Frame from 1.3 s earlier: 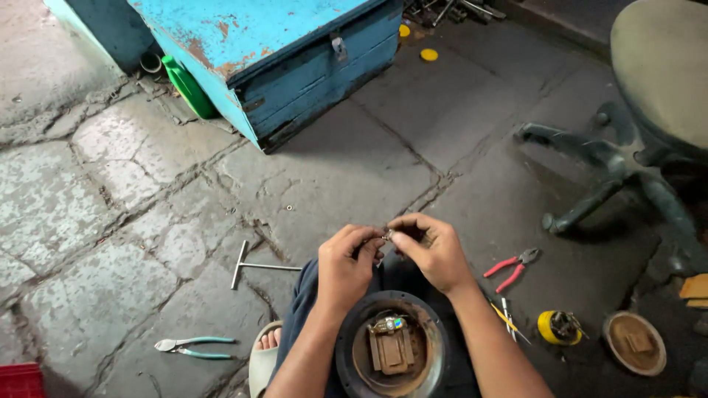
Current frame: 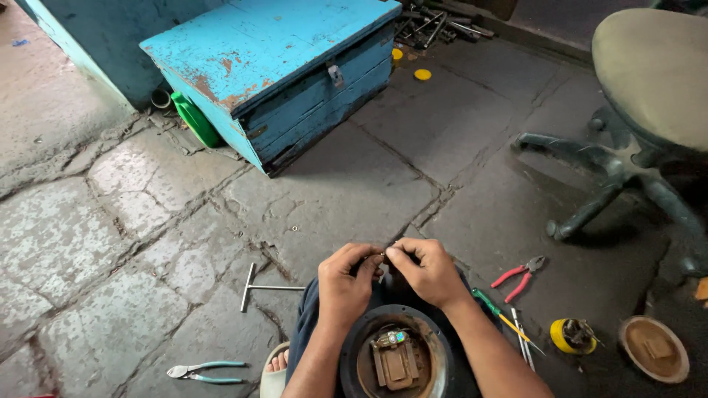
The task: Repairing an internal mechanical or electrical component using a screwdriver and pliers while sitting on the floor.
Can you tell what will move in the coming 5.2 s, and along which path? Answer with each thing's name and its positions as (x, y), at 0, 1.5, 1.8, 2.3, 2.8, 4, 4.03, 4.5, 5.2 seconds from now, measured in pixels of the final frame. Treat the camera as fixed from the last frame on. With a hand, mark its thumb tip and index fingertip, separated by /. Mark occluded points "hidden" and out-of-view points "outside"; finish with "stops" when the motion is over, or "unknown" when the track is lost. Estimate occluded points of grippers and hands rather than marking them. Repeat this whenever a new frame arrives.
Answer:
small metal screw: (384, 253) (381, 255) (381, 256) (383, 256) (387, 259) (386, 253) (386, 257) (386, 263) (381, 268)
left hand: (378, 255)/(379, 251) (377, 257)/(378, 251) (377, 256)/(378, 251) (378, 260)/(379, 253) (381, 264)/(382, 255) (374, 256)/(375, 250) (375, 257)/(377, 250) (381, 262)/(380, 254) (381, 275)/(382, 261)
right hand: (391, 253)/(388, 261) (401, 253)/(394, 257) (415, 252)/(400, 250) (390, 258)/(387, 262) (395, 258)/(386, 262) (402, 247)/(399, 253) (400, 249)/(398, 255) (394, 262)/(389, 267) (388, 271)/(385, 266)

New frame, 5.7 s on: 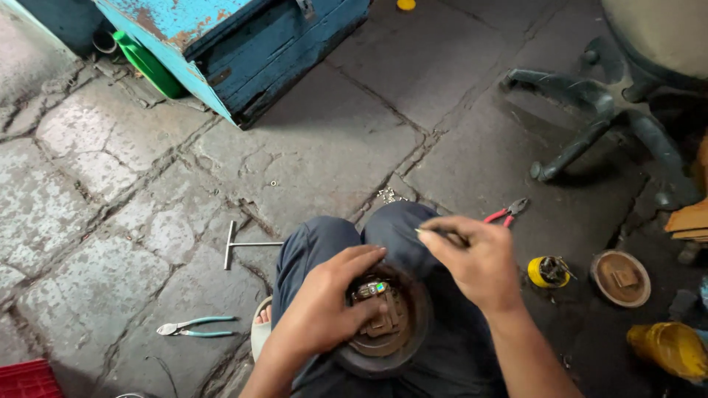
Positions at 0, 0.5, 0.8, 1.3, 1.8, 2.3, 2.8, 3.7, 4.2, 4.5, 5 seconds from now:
small metal screw: (418, 230) (424, 296) (420, 296) (419, 300) (408, 304) (401, 301) (397, 305) (390, 303) hidden hidden hidden
left hand: (382, 298)/(382, 250) (382, 298)/(378, 277) (378, 293)/(372, 279) (379, 297)/(376, 281) (382, 301)/(376, 287) (378, 304)/(375, 292) (375, 308)/(375, 298) (374, 313)/(370, 311) (371, 312)/(365, 308) (369, 309)/(362, 310) (370, 313)/(366, 304)
right hand: (425, 236)/(424, 229) (433, 305)/(434, 295) (427, 304)/(429, 293) (425, 308)/(427, 295) (419, 314)/(417, 299) (411, 313)/(413, 298) (410, 307)/(410, 298) (397, 308)/(396, 300) (407, 307)/(405, 302) (398, 334)/(391, 301) (397, 335)/(395, 304)

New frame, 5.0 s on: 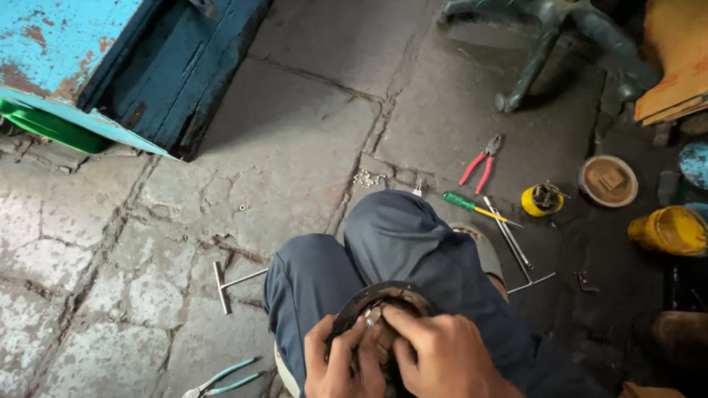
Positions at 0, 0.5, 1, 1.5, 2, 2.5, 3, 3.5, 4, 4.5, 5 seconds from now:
left hand: (365, 328)/(357, 321) (373, 332)/(360, 338) (376, 330)/(361, 329) (372, 329)/(359, 327) (373, 328)/(358, 328) (375, 335)/(338, 311) (372, 329)/(366, 313) (382, 335)/(367, 326) (371, 314)/(357, 288) (421, 351)/(380, 317) (393, 328)/(368, 309)
right hand: (400, 339)/(388, 307) (411, 331)/(393, 310) (408, 335)/(390, 308) (418, 331)/(406, 309) (414, 339)/(389, 302) (411, 345)/(391, 308) (407, 361)/(390, 316) (413, 361)/(394, 321) (427, 313)/(428, 288) (405, 303)/(425, 303) (409, 313)/(431, 313)

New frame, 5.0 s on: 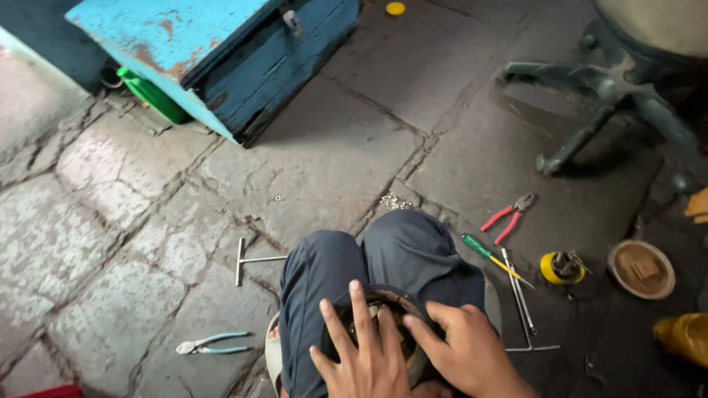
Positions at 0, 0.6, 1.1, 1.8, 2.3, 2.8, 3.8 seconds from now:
round black horn housing: (383, 329) (384, 321) (368, 305) (350, 310) (351, 305) (354, 304) (360, 302)
left hand: (391, 329)/(375, 304) (389, 339)/(380, 305) (386, 326)/(376, 302) (331, 325)/(336, 296) (326, 322)/(334, 288) (334, 322)/(343, 294) (345, 324)/(347, 295)
right hand: (410, 319)/(430, 327) (405, 335)/(432, 349) (396, 362)/(395, 350) (480, 286)/(459, 273) (456, 291)/(428, 266) (455, 286)/(439, 275) (428, 324)/(422, 327)

